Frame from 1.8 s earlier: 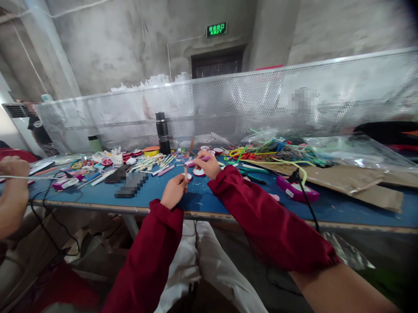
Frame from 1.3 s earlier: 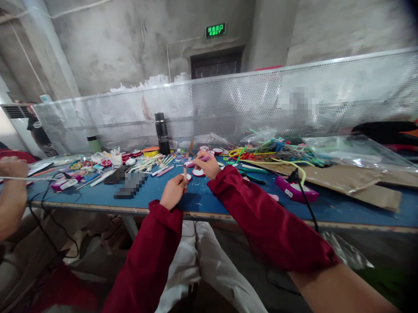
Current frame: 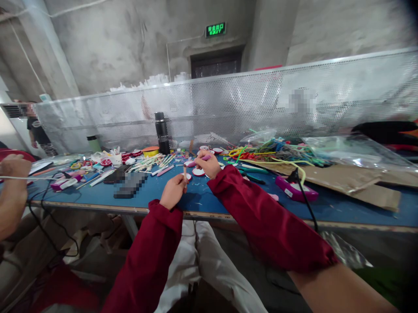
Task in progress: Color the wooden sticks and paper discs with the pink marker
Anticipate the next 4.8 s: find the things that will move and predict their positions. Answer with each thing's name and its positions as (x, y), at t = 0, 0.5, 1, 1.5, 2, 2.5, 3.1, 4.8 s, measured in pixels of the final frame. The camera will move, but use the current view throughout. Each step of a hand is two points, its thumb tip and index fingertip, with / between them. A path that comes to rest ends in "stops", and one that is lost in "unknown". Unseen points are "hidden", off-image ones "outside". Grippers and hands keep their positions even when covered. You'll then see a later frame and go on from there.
pink marker: (197, 161) (197, 160) (197, 160) (197, 160) (197, 161) (198, 160) (192, 166) (186, 165)
right hand: (194, 160)/(198, 161) (194, 159)/(199, 161) (193, 158)/(198, 161) (193, 159)/(198, 161) (193, 159)/(198, 161) (192, 158)/(195, 159) (188, 166)/(187, 164) (182, 170)/(178, 170)

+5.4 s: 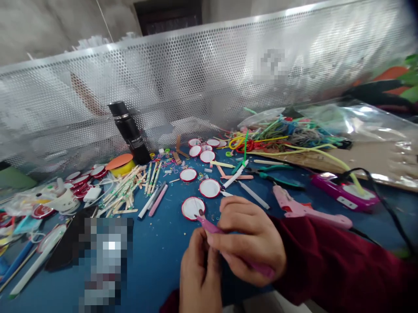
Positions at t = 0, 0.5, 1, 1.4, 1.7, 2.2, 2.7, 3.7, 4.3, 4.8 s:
pink marker: (234, 246) (238, 250) (239, 240) (254, 263) (251, 249) (242, 256) (251, 244) (225, 238) (227, 243) (226, 243)
wooden craft stick: (205, 223) (205, 224) (200, 232) (204, 230) (207, 229) (204, 228) (199, 227) stops
left hand: (217, 239)/(221, 242) (217, 238)/(220, 242) (211, 236)/(209, 229) (213, 238)/(219, 242) (216, 238)/(222, 242) (216, 238)/(218, 241) (210, 235)/(210, 229) (203, 231)/(208, 239) (203, 234)/(209, 242) (202, 235)/(208, 243)
right hand: (224, 245)/(208, 248) (225, 243)/(215, 249) (227, 236)/(220, 236) (236, 248)/(227, 250) (237, 237)/(234, 235) (230, 247)/(225, 243) (233, 232)/(232, 224) (205, 226)/(210, 227) (206, 229)/(209, 232) (205, 228)/(209, 232)

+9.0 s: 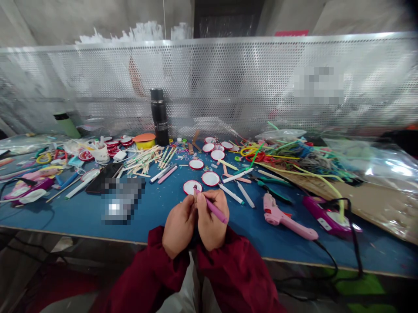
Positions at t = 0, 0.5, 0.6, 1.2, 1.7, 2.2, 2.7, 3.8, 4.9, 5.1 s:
pink marker: (212, 207) (214, 210) (214, 209) (206, 211) (203, 213) (203, 213) (203, 211) (214, 207) stops
right hand: (202, 194)/(203, 197) (204, 195)/(201, 192) (206, 195)/(201, 192) (195, 200)/(192, 194) (192, 201)/(190, 197) (193, 202)/(189, 196) (191, 202)/(190, 196) (205, 196)/(205, 199) stops

